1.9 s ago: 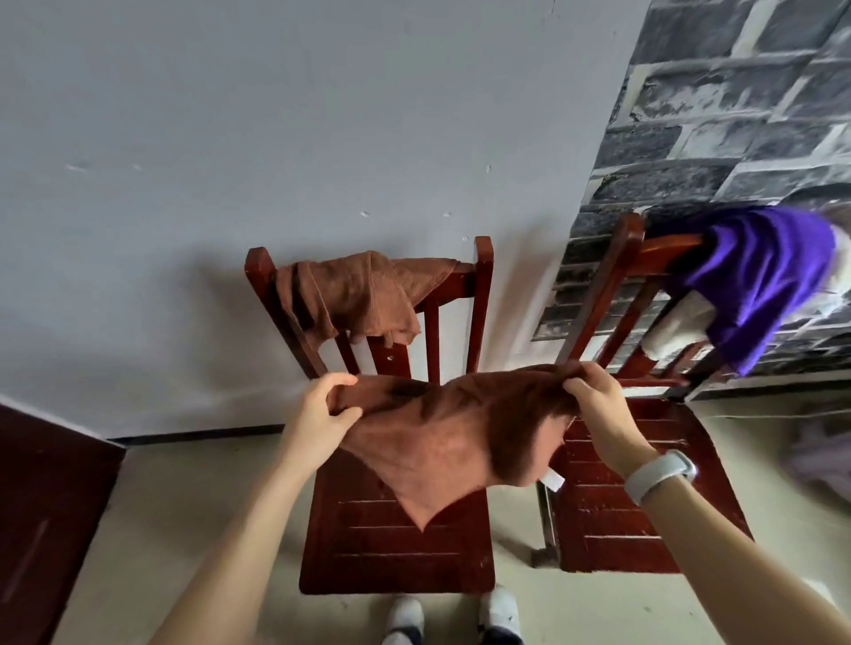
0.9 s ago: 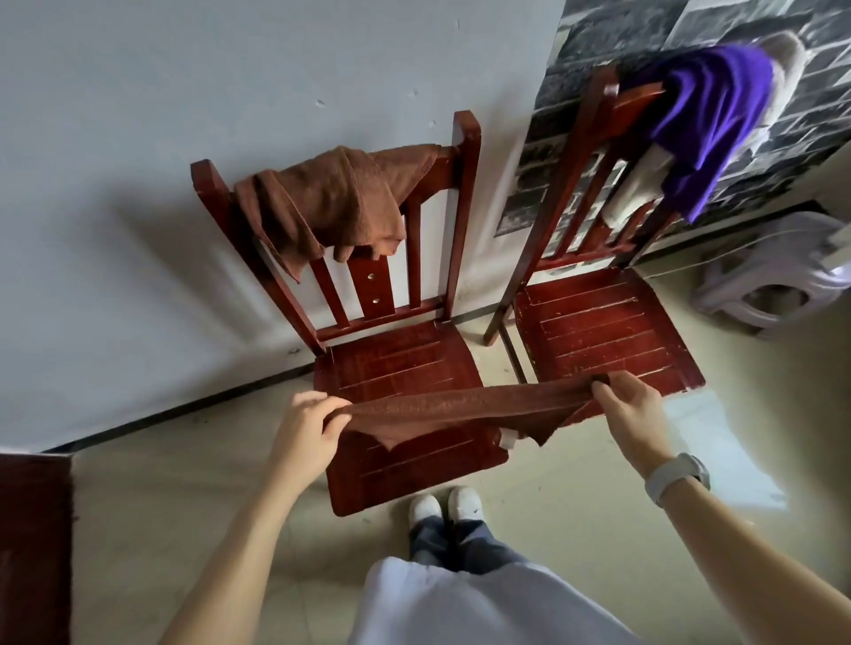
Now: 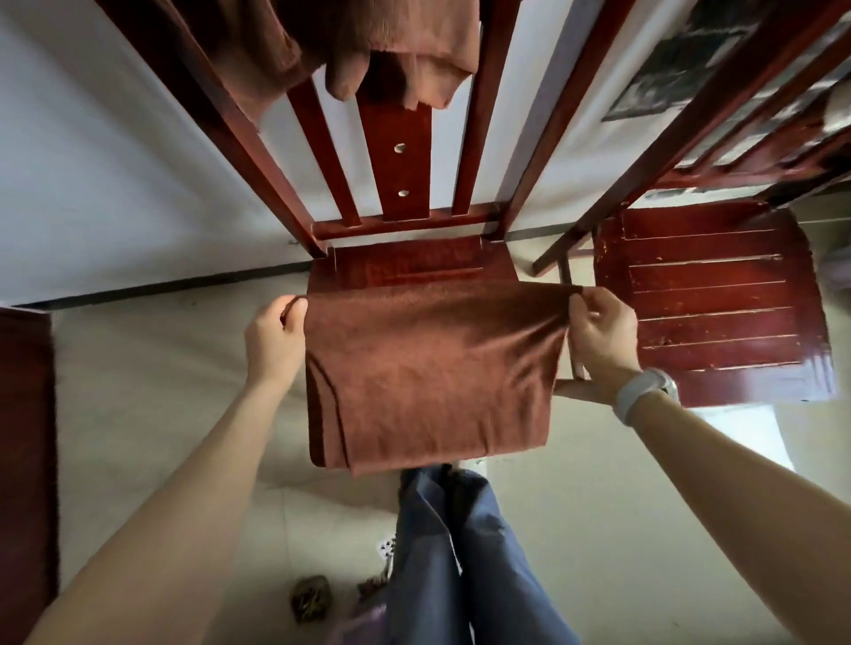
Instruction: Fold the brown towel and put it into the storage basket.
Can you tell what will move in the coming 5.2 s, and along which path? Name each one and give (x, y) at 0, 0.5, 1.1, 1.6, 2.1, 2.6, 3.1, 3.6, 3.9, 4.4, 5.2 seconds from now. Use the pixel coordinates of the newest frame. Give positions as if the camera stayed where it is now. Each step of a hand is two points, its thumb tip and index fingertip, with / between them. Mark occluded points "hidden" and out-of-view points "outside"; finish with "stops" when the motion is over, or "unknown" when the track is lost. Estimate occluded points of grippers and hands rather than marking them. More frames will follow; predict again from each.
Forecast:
brown towel: (432, 372) (429, 350) (427, 343) (423, 353) (420, 354) (416, 344) (436, 378) (494, 357) (521, 402) (523, 436) (474, 532)
left hand: (294, 301)/(296, 300) (324, 327)/(313, 318) (359, 429)/(354, 439) (335, 463)/(335, 462) (326, 462)/(325, 466) (270, 389)/(270, 424) (182, 304)/(197, 313) (254, 354)/(241, 337) (239, 368)/(245, 341) (271, 435)/(259, 422) (282, 477)/(275, 479)
right hand: (575, 294)/(569, 297) (538, 317)/(537, 312) (547, 415)/(545, 414) (528, 454)/(528, 451) (531, 445)/(528, 443) (581, 367)/(577, 370) (651, 316)/(658, 280) (806, 300)/(772, 269) outside/(847, 255) outside/(836, 326) (665, 435)/(656, 432)

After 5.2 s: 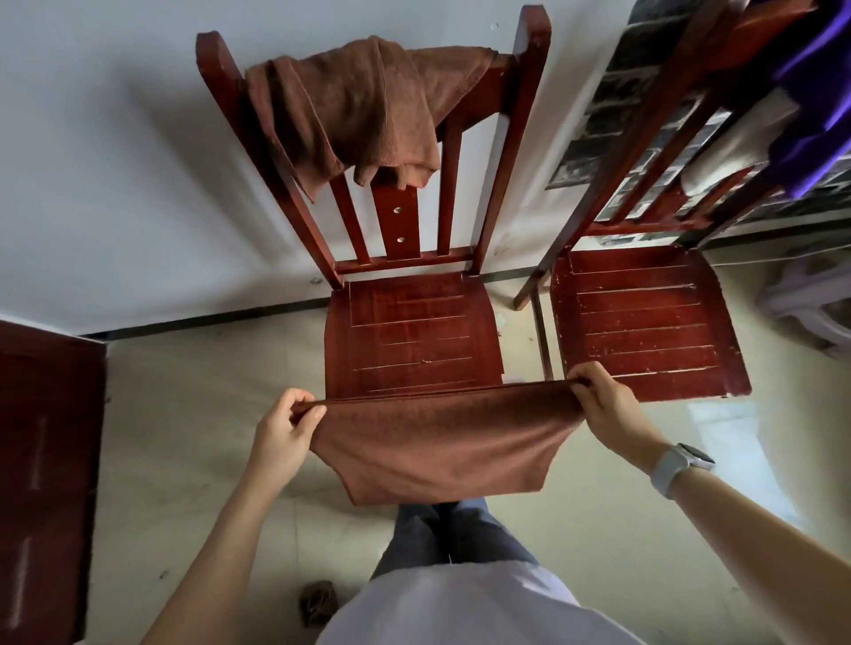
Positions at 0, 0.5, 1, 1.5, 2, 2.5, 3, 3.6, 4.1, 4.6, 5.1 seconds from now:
brown towel: (445, 443) (425, 368) (419, 343) (420, 361) (424, 378) stops
left hand: (319, 408)/(315, 407) (336, 329)/(337, 325) (329, 277)/(330, 273) (335, 361)/(338, 358) (341, 431)/(346, 427) (350, 430)/(349, 435) (370, 443)/(368, 429) (390, 424)/(391, 421) (403, 397)/(402, 381) (401, 400)/(381, 353) (403, 424)/(384, 380)
right hand: (574, 382)/(568, 380) (522, 308)/(516, 307) (502, 265)/(497, 261) (508, 352)/(507, 346) (523, 412)/(516, 406) (523, 419)/(513, 415) (506, 425)/(497, 416) (474, 415)/(467, 417) (452, 396)/(447, 387) (472, 388)/(473, 360) (503, 382)/(507, 386)

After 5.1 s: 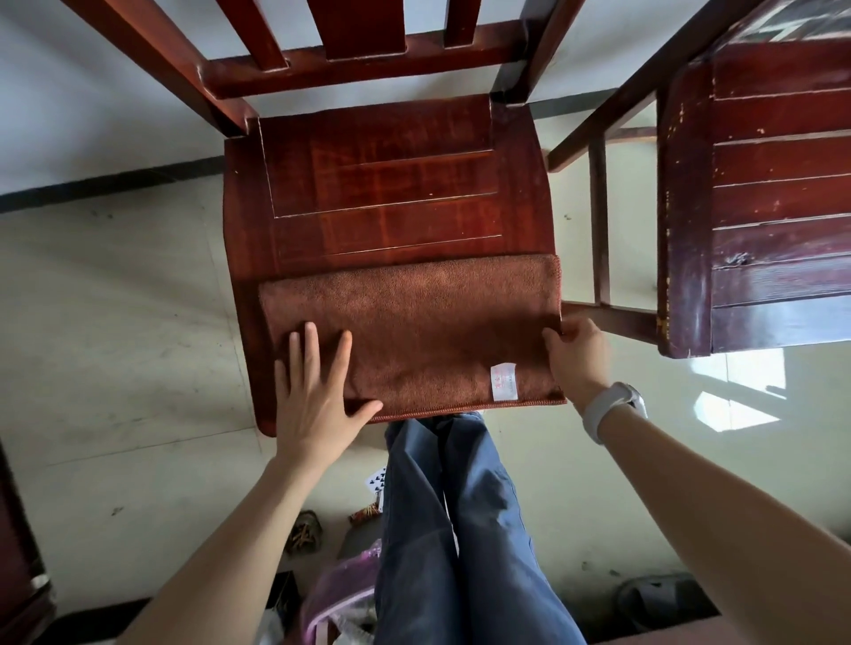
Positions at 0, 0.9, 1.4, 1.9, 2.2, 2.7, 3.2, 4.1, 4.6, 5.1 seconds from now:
brown towel: (415, 335) (347, 350) (311, 362) (296, 362) (336, 346) (336, 348) (343, 348) outside outside hidden
left hand: (381, 404)/(343, 332) (271, 382)/(294, 372) (284, 390)/(285, 380) (291, 392)/(273, 360) (323, 380)/(295, 340) (273, 341)/(260, 330) (289, 332)/(279, 332) outside outside outside
right hand: (548, 330)/(552, 334) (305, 356)/(309, 298) (331, 267)/(336, 252) (333, 302)/(306, 278) (363, 354)/(339, 313) (407, 334)/(413, 308) (398, 333)/(412, 324) outside outside outside

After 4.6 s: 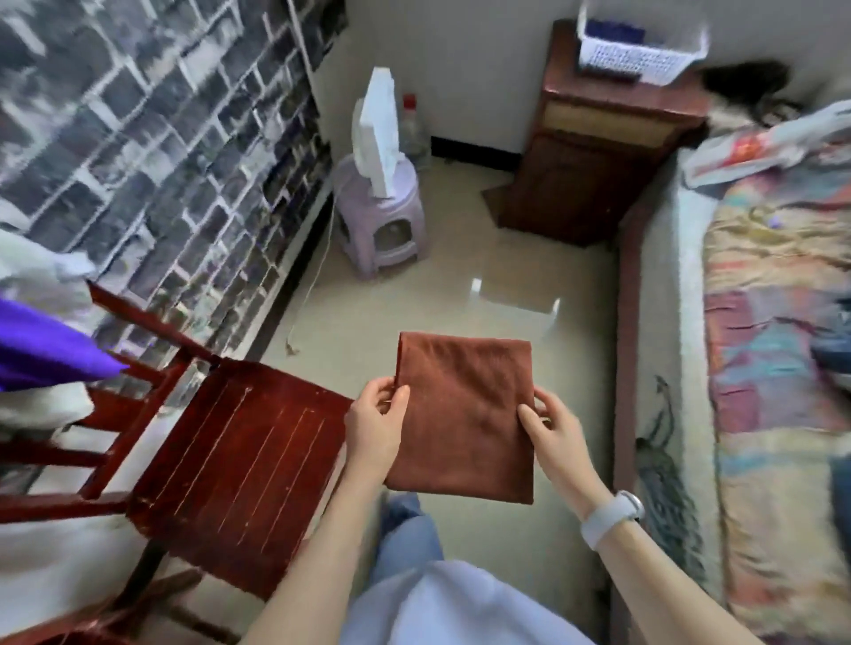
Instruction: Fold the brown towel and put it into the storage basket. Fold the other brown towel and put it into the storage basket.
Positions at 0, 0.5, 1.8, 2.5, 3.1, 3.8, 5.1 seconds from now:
brown towel: (461, 416) (547, 152) (627, 3) (618, 28) (632, 4) outside hidden
left hand: (402, 389)/(398, 381) (498, 152)/(491, 145) (594, 6)/(586, 9) (603, 41)/(597, 29) (611, 19)/(607, 7) (468, 67)/(446, 69) outside
right hand: (520, 406)/(515, 385) (589, 165)/(589, 152) (647, 24)/(644, 28) (619, 49)/(618, 40) (630, 29)/(622, 27) (503, 33)/(499, 48) outside

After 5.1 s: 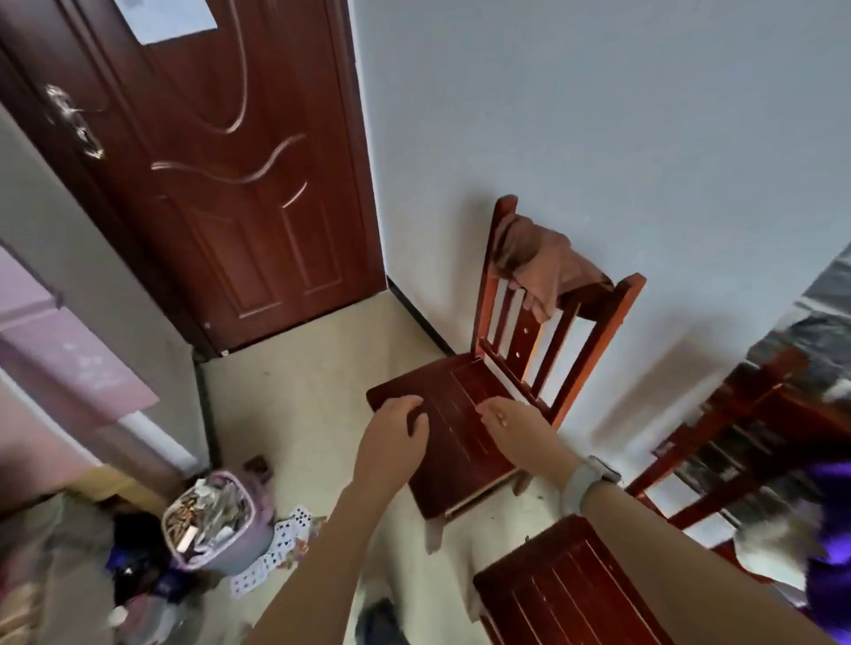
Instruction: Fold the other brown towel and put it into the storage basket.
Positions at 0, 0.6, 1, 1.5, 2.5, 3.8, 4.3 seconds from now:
brown towel: (543, 263) (543, 263) (539, 267) (425, 347) (465, 254) (510, 330) (488, 328)
left hand: (421, 412)/(419, 394) (487, 236)/(494, 229) (518, 227)/(518, 230) (452, 255)/(451, 256) (476, 166)/(485, 164) (479, 276)/(477, 268) (463, 285)/(478, 285)
right hand: (485, 408)/(473, 406) (548, 248)/(573, 239) (559, 253)/(565, 251) (477, 321)/(485, 312) (478, 230)/(468, 227) (631, 306)/(640, 296) (546, 329)/(555, 331)

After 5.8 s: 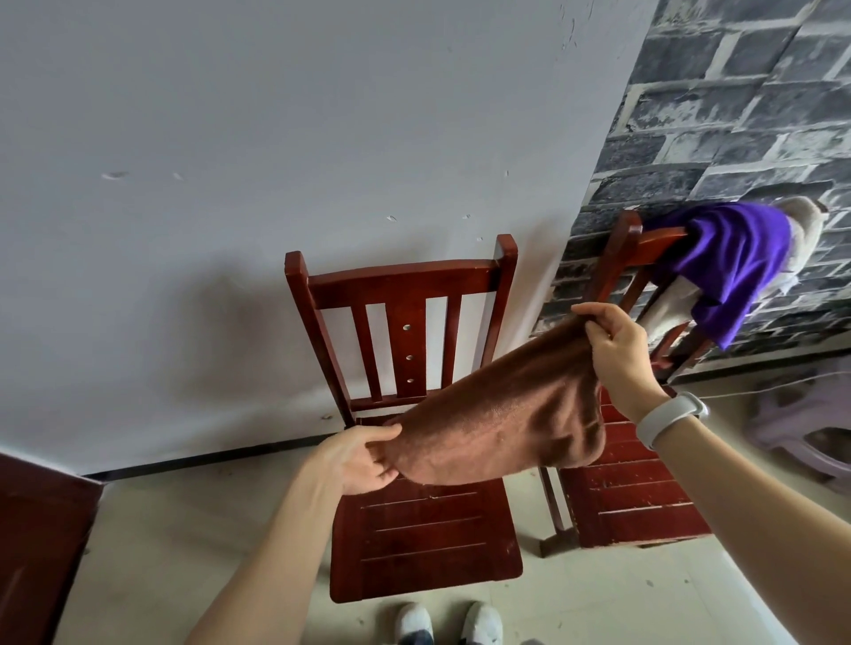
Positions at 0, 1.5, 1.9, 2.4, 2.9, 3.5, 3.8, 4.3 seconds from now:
brown towel: (503, 415) (492, 469) (489, 463) (463, 493) (443, 533) (425, 482) stops
left hand: (408, 436)/(404, 432) (381, 492)/(392, 469) (354, 444)/(353, 440) (345, 504)/(351, 498) (316, 492)/(323, 487) (345, 423)/(341, 421) (361, 503)/(363, 497) (367, 559)/(356, 566)
right hand: (590, 321)/(571, 306) (608, 399)/(599, 388) (613, 406)/(603, 397) (587, 496)/(577, 487) (555, 479)/(547, 474) (492, 415)/(498, 407) (504, 504)/(506, 498) (507, 547)/(512, 552)

